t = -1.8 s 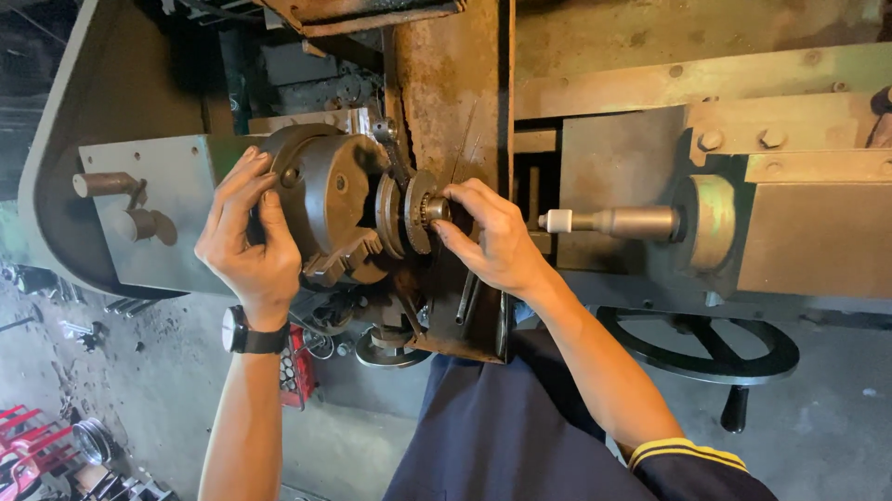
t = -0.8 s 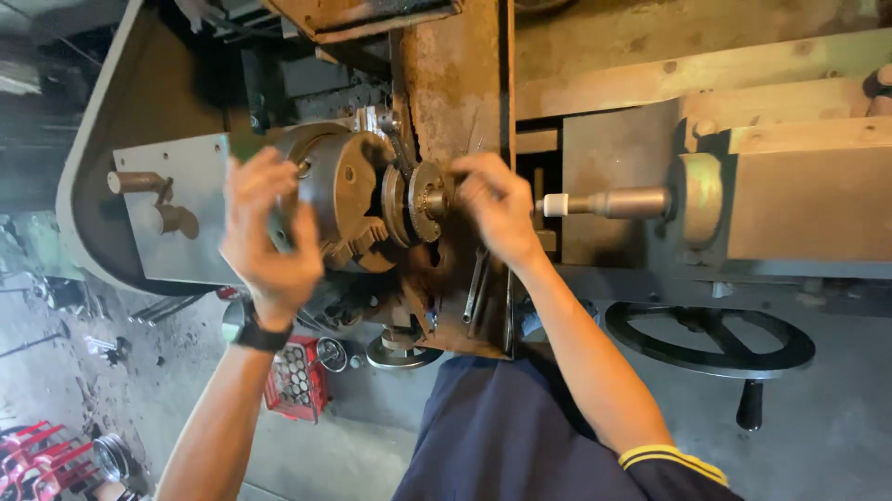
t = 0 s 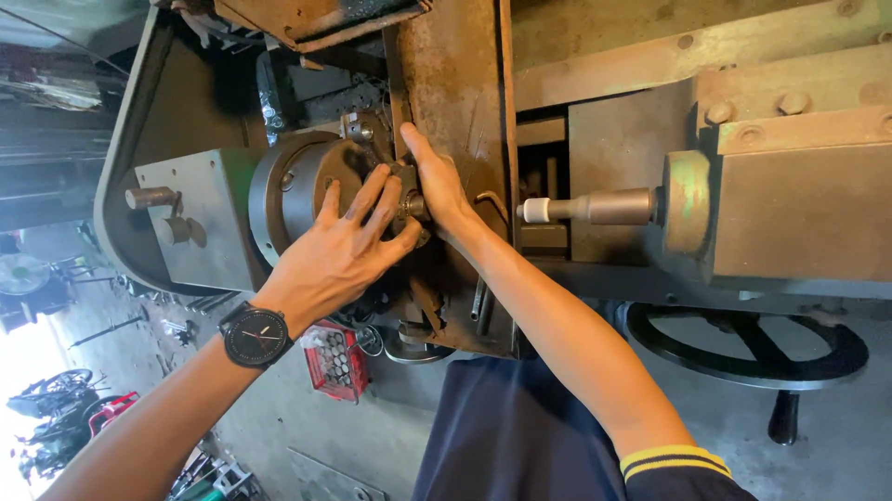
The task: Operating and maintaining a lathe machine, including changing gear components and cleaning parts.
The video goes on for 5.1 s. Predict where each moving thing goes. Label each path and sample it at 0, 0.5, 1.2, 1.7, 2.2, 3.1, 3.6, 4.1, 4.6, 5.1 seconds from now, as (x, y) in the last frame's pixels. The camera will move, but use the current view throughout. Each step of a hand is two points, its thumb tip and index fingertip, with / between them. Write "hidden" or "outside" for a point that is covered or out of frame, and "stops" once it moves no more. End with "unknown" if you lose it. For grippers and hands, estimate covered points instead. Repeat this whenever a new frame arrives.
round lathe chuck: (309, 199) (309, 199) (309, 199) (309, 199) (309, 199) (343, 192) (331, 199) (307, 179) stops
hooked metal rod: (509, 244) (509, 244) (509, 244) (509, 244) (512, 255) (518, 274) (505, 251) (417, 303) (456, 268) (460, 274)
left hand: (386, 251)/(411, 219) (389, 249)/(400, 219) (389, 251)/(400, 219) (388, 250)/(406, 214) (369, 269)/(383, 232) (275, 152)/(247, 128) (266, 164)/(250, 141) (435, 159)/(441, 148) (454, 156)/(467, 136) (461, 159)/(473, 143)
right hand: (411, 128)/(391, 153) (403, 138)/(389, 169) (400, 148)/(401, 181) (406, 148)/(406, 176) (428, 160)/(424, 176) (489, 349)/(513, 327) (501, 295)/(515, 285) (422, 356)/(397, 348) (449, 311)/(435, 295) (454, 306)/(444, 288)

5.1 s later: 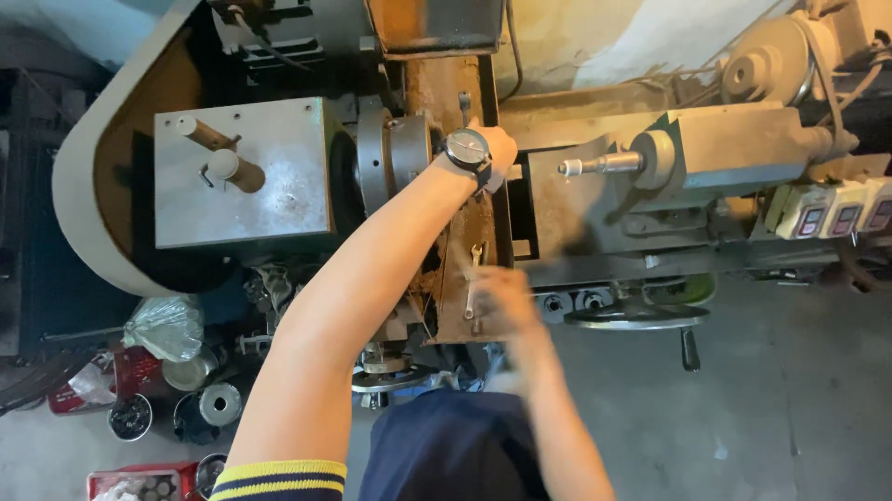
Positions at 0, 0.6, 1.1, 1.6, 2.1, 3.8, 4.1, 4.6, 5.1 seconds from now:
round lathe chuck: (394, 157) (394, 157) (394, 157) (394, 157) (394, 157) (386, 157) (384, 156) (405, 177) (405, 177)
hooked metal rod: (471, 271) (455, 272) (447, 271) (447, 271) (471, 312) (513, 242) (502, 240) stops
left hand: (483, 176)/(488, 168) (476, 175)/(485, 170) (482, 174)/(485, 167) (483, 173)/(485, 166) (486, 173)/(489, 169) (374, 143)/(348, 136) (382, 208)/(346, 200) unknown
right hand: (485, 283)/(469, 274) (461, 285)/(448, 277) (449, 285)/(435, 277) (448, 284)/(433, 274) (512, 342)/(491, 346) (525, 301)/(517, 297) (514, 280)/(506, 277) (518, 284)/(513, 280) (532, 299)/(526, 294)

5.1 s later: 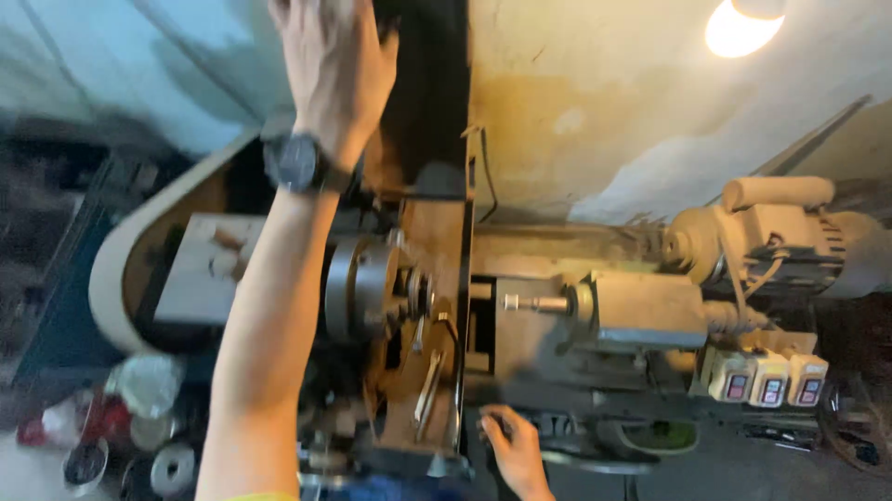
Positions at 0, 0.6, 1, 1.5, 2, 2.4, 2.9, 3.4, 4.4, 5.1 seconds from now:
curved green chuck guard: hidden (348, 306) (374, 299) (389, 282) stops
large spoked handwheel: (592, 456) (592, 456) (592, 456) (583, 442) (573, 450) (596, 481) (610, 451) (606, 451) (606, 451) (567, 452)
grinding spindle carriage with motor: (648, 309) (648, 309) (648, 309) (557, 283) (540, 277) (552, 296) (568, 281) (534, 271) (534, 271) (512, 268)
right hand: (487, 423)/(483, 416) (497, 472)/(493, 466) (649, 483)/(642, 480) (542, 479)/(532, 486) (618, 486)/(615, 500) (554, 476)/(546, 468) (640, 469)/(644, 476) (648, 363)/(684, 350) (690, 395)/(684, 394) (621, 471)/(609, 491)

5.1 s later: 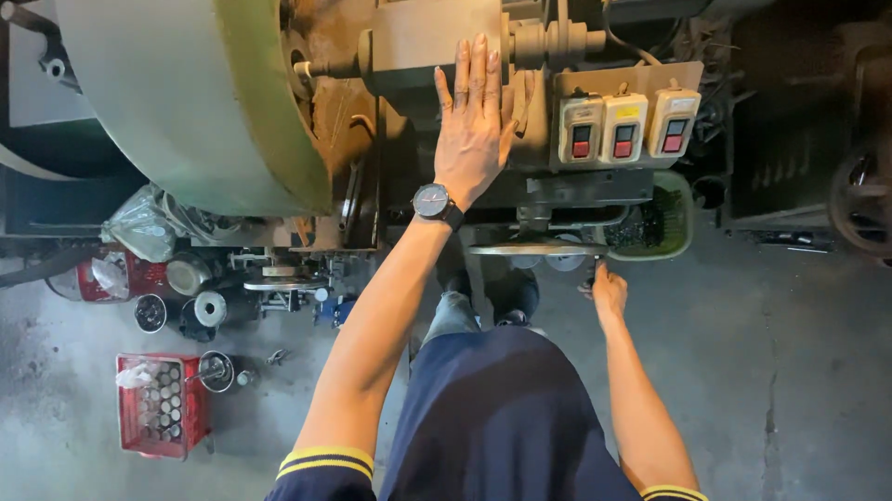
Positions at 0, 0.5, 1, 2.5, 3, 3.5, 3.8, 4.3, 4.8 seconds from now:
large spoked handwheel: (538, 249) (531, 246) (531, 248) (537, 241) (546, 240) (534, 238) (563, 248) (563, 248) (527, 247)
grinding spindle carriage with motor: (435, 42) (418, 38) (409, 39) (438, 34) (489, 25) (442, 15) (446, 28) (446, 28) (425, 45)
left hand: (516, 116)/(489, 52) (500, 124)/(471, 48) (501, 120)/(480, 40) (505, 126)/(486, 47) (531, 120)/(517, 39) (525, 125)/(513, 53) (563, 199)/(577, 142) (576, 200)/(583, 146) (495, 242)/(495, 219)
right hand: (603, 260)/(591, 280) (486, 275)/(489, 279) (460, 273)/(461, 283) (576, 275)/(573, 279) (562, 281)/(568, 280) (612, 245)/(612, 240) (610, 195)/(639, 156) (615, 205)/(629, 148) (570, 280)/(587, 273)

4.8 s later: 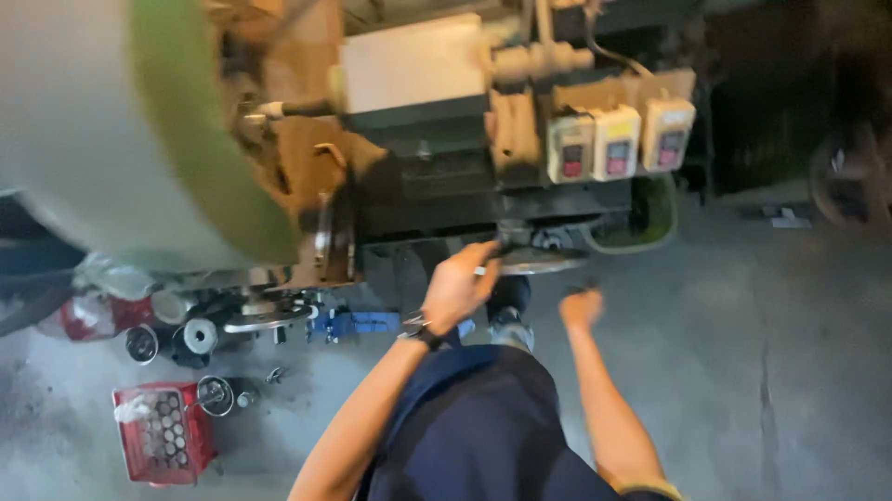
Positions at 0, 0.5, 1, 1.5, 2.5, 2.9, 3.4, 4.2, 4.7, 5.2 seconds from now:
curved green chuck guard: (125, 139) (125, 139) (125, 139) (125, 139) (204, 125) outside outside outside stops
large spoked handwheel: (530, 260) (551, 276) (535, 279) (536, 258) (556, 264) stops
grinding spindle carriage with motor: (414, 70) (418, 73) (416, 74) (520, 56) stops
grey cloth rag: hidden hidden hidden hidden (213, 260) (213, 260) (215, 254) (218, 245) (84, 313) (293, 367)
left hand: (497, 264)/(496, 240) (501, 292)/(504, 277) (518, 292)/(522, 276) (505, 280)/(506, 265) (196, 275)/(103, 266) outside (18, 29)/outside (179, 279)/(168, 279) outside (221, 439)/(56, 392)
right hand: (575, 286)/(592, 278) (488, 291)/(489, 284) (563, 284)/(570, 276) (532, 288)/(525, 295) (327, 314)/(325, 307) (304, 254)/(302, 249) (339, 243)/(334, 238) (296, 328)/(296, 322) (137, 340)/(121, 292) outside

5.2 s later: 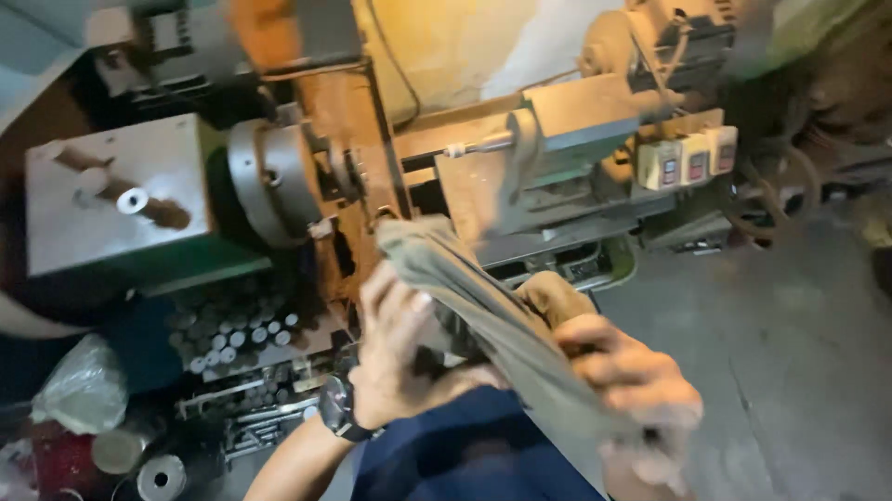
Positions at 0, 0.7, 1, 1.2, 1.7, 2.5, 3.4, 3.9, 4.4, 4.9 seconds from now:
round lathe chuck: (276, 181) (276, 181) (292, 185) (297, 197) (274, 227) (297, 194) (310, 179) stops
grey cloth rag: (502, 327) (473, 264) (469, 251) (460, 239) (423, 221) (419, 232) (441, 316) (463, 342) (454, 350) (382, 374)
left hand: (499, 378)/(428, 294) (356, 210)/(345, 182) (266, 120)/(240, 103) (267, 132)/(240, 136) (316, 251)/(257, 254) (277, 120)/(251, 128) (453, 293)/(447, 273) (474, 304)/(473, 292) (434, 328)/(436, 314) (274, 416)/(322, 355)
right hand: (593, 431)/(605, 384) (474, 253)/(458, 234) (433, 222)/(417, 211) (424, 213)/(412, 203) (409, 186)/(400, 163) (389, 185)/(374, 161) (430, 391)/(411, 325) unknown

